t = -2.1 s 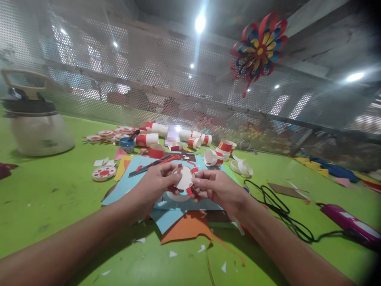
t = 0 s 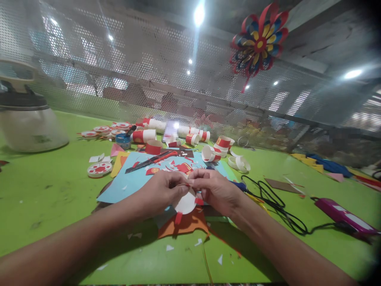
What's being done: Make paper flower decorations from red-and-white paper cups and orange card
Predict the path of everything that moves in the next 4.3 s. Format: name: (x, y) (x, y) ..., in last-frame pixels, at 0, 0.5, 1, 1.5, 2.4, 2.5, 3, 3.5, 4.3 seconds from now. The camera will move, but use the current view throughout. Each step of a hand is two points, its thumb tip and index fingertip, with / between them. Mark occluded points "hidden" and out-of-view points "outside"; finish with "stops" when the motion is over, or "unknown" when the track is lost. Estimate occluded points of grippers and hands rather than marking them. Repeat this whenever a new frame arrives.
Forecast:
white paper cup base with red tabs: (186, 202) (179, 184) (182, 182) (181, 185) (185, 176) (182, 173) (120, 152) (75, 185) (74, 188)
orange card: (186, 223) (186, 223) (186, 223) (186, 223) (186, 223) (186, 223) (186, 223) (186, 223) (178, 224)
left hand: (192, 188)/(191, 196) (184, 176)/(179, 181) (185, 171)/(184, 176) (185, 170)/(184, 177) (185, 166)/(187, 176) (183, 164)/(183, 172) (119, 145)/(117, 147) (71, 182)/(68, 185) (133, 205)/(135, 206)
right hand: (187, 184)/(191, 182) (192, 165)/(193, 169) (187, 175)/(189, 169) (187, 179)/(187, 171) (196, 165)/(193, 168) (200, 159)/(197, 164) (197, 164)/(196, 169) (195, 171)/(193, 174) (200, 229)/(198, 232)

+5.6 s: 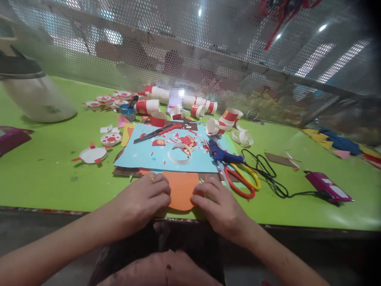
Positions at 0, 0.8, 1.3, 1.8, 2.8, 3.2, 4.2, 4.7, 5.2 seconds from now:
left hand: (164, 200)/(169, 208) (161, 207)/(172, 208) (165, 206)/(169, 209) (163, 204)/(166, 209) (167, 200)/(168, 206) (166, 201)/(165, 207) (162, 203)/(174, 208) (154, 214)/(176, 207) (143, 216)/(171, 208)
right hand: (202, 201)/(191, 203) (210, 220)/(204, 217) (243, 233)/(236, 222) (196, 206)/(193, 213) (194, 199)/(196, 207) (195, 199)/(196, 204) (196, 212)/(183, 207) (202, 216)/(185, 206) (212, 215)/(194, 206)

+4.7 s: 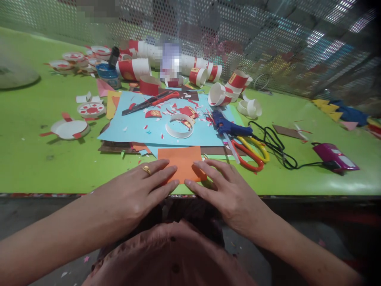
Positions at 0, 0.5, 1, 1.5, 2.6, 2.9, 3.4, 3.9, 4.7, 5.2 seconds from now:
orange card: (181, 164) (181, 165) (181, 166) (179, 165) (179, 164) (181, 159) (194, 121) (197, 124) (201, 124) (198, 105)
left hand: (153, 193)/(178, 184) (140, 195)/(172, 185) (126, 195)/(160, 186) (129, 197)/(164, 188) (121, 195)/(161, 188) (124, 188)/(152, 175) (172, 146)/(190, 150) (178, 119)/(182, 133) (186, 114)/(178, 127) (183, 100)/(181, 106)
right hand: (208, 191)/(188, 182) (219, 190)/(199, 182) (232, 194)/(205, 181) (207, 198)/(186, 185) (197, 160)/(195, 140) (200, 154)/(199, 130) (224, 130)/(251, 100) (220, 142)/(232, 118) (237, 141)/(237, 122) (254, 148)/(247, 139)

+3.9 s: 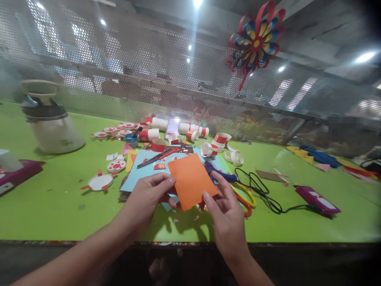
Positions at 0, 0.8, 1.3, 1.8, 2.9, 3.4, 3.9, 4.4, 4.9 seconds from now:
orange card: (192, 180) (194, 180) (192, 167) (181, 157) (180, 158) (181, 162) (183, 162) (183, 164) (186, 181)
blue glue gun: (217, 172) (217, 172) (217, 172) (217, 172) (252, 156) (237, 159) stops
scissors with red and yellow handles: (240, 195) (240, 195) (240, 195) (240, 195) (240, 195) (240, 195) (240, 195) (225, 184) (246, 182)
left hand: (181, 179)/(183, 186) (185, 175)/(180, 182) (183, 165)/(182, 167) (175, 160)/(173, 159) (174, 160)/(171, 160) (175, 162)/(172, 161) (178, 163)/(174, 164) (174, 161)/(175, 164) (179, 168)/(177, 175)
right hand: (206, 192)/(213, 174) (217, 191)/(216, 177) (240, 193)/(233, 185) unknown

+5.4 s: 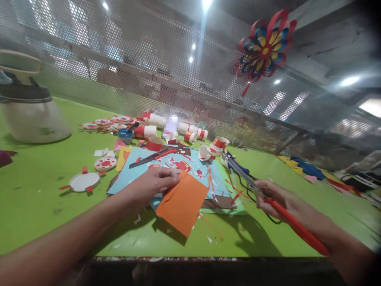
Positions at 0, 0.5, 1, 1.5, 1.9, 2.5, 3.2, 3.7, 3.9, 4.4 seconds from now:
orange card: (183, 203) (190, 186) (180, 219) (183, 253) (202, 184) (179, 158) (177, 155) (174, 156) (173, 157) (172, 159)
scissors with red and yellow handles: (268, 201) (243, 196) (244, 200) (221, 205) (277, 191) (274, 207) (244, 222) (239, 226) (239, 227) (236, 229)
left hand: (182, 180)/(179, 187) (179, 177)/(175, 180) (181, 192)/(176, 198) (199, 216)/(190, 223) (181, 158)/(180, 164) (197, 166)/(193, 164) (192, 163)/(197, 160) (195, 163)/(198, 161) (192, 164)/(195, 159) (188, 165)/(194, 161)
right hand: (257, 204)/(251, 192) (240, 194)/(230, 189) (238, 197)/(235, 194) (194, 213)/(198, 192) (229, 179)/(237, 173) (224, 191)/(221, 183) (220, 229)/(202, 209) (214, 228)/(200, 209) (213, 228)/(201, 220) (215, 230)/(203, 229)

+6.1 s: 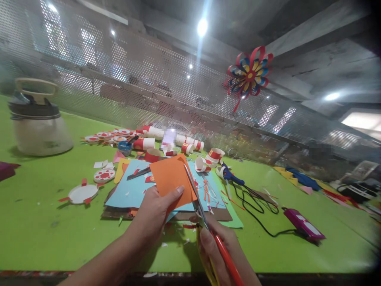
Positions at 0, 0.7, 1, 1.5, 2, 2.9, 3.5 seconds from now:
orange card: (173, 181) (172, 184) (173, 186) (171, 181) (179, 188) (166, 181) (151, 179)
scissors with red and yellow handles: (208, 227) (203, 223) (202, 221) (204, 212) (207, 216) (211, 204) (212, 198)
left hand: (186, 185)/(191, 180) (186, 188)/(188, 181) (188, 190)/(189, 184) (183, 184)/(182, 182) (191, 191)/(192, 187) (177, 188)/(174, 186) (156, 181)/(152, 172)
right hand: (200, 227)/(186, 227) (196, 222)/(184, 226) (195, 216)/(188, 230) (194, 208)/(199, 230) (199, 206)/(200, 228) unknown

